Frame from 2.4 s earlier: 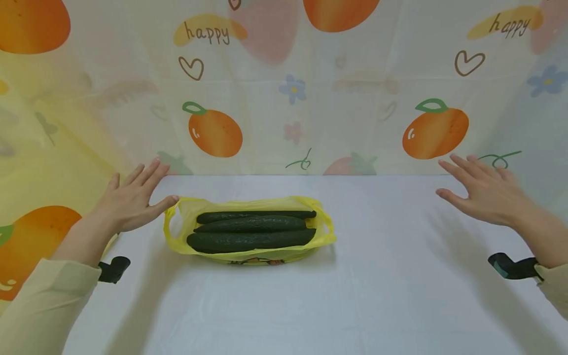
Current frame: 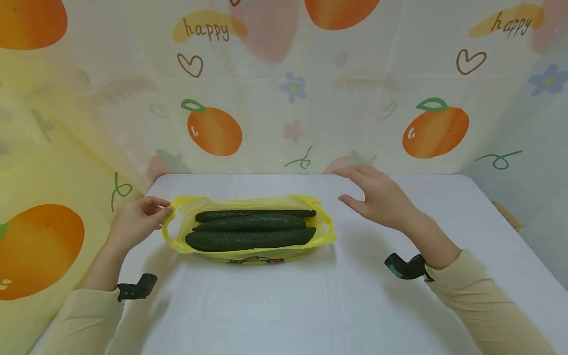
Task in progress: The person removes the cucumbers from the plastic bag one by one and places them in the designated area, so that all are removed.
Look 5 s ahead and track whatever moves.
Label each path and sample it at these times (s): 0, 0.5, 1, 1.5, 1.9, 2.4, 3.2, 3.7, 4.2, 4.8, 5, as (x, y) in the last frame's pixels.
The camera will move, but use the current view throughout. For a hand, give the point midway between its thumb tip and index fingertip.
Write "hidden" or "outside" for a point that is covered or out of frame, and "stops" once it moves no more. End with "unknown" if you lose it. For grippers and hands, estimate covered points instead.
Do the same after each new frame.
short dark green cucumber: (250, 223) (250, 223) (250, 223) (250, 223) (250, 223) (250, 223) (251, 223) (250, 223) (247, 220) (240, 212) (243, 207)
right hand: (331, 187) (301, 193) (277, 201) (265, 208) (258, 213) (255, 219) (258, 221) (257, 219) (255, 215) (255, 208) (259, 204)

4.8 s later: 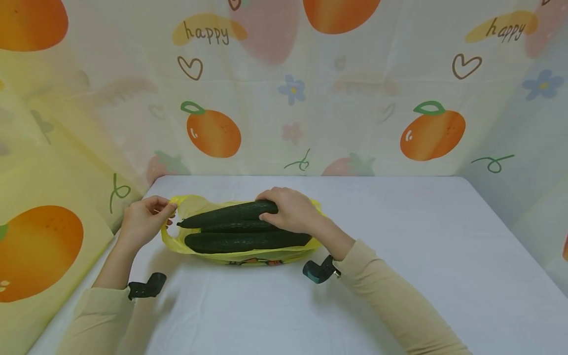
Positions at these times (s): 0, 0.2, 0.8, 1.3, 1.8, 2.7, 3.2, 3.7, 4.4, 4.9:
short dark green cucumber: (239, 213) (243, 209) (261, 190) (286, 182) (313, 178) (351, 183) (364, 188) (372, 197) (371, 201) (370, 202)
right hand: (254, 209) (258, 205) (284, 190) (306, 184) (329, 180) (368, 184) (380, 189) (387, 195) (386, 199) (386, 200)

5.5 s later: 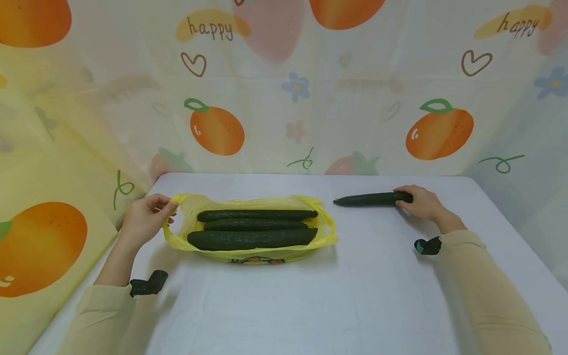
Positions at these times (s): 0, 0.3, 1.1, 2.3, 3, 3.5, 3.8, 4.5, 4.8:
right hand: (389, 197) (389, 195) (383, 185) (339, 188) (302, 193) (275, 205) (260, 216) (248, 227) (246, 232)

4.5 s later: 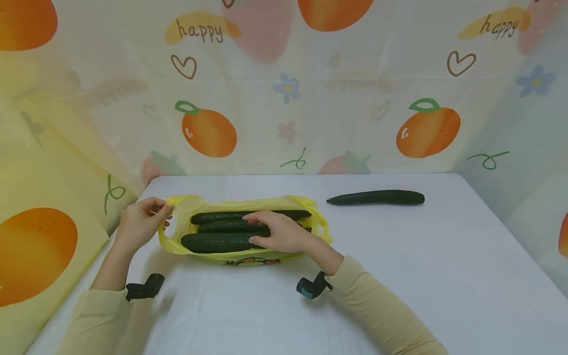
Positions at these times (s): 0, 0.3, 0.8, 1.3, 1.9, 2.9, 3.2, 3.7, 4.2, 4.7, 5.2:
long thick dark green cucumber: (247, 242) (247, 242) (246, 243) (246, 243) (244, 237) (235, 232) (242, 224) (260, 217) (283, 208) (307, 191) (328, 183)
right hand: (242, 229) (240, 234) (241, 241) (242, 240) (239, 235) (233, 230) (241, 224) (261, 216) (282, 208) (304, 193) (325, 185)

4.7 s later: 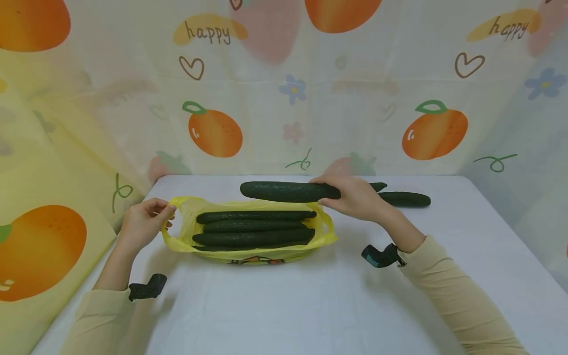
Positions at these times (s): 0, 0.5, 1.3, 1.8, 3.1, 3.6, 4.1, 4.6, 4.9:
long thick dark green cucumber: (312, 192) (334, 184) (368, 191) (381, 199) (391, 212) stops
right hand: (310, 194) (330, 186) (361, 191) (373, 200) (384, 212) (384, 211) (384, 210) stops

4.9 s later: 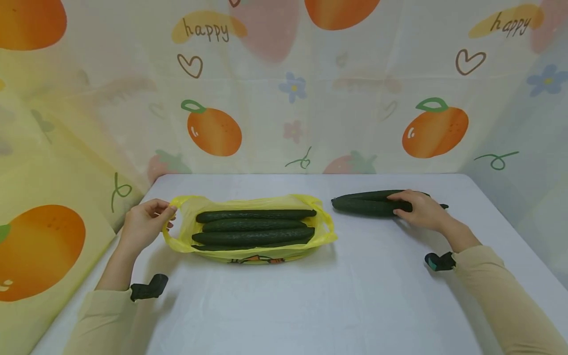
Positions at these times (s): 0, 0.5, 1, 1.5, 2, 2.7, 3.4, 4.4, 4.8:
right hand: (385, 205) (383, 203) (375, 199) (365, 198) (344, 196) (303, 202) (265, 213) (249, 227) (251, 232)

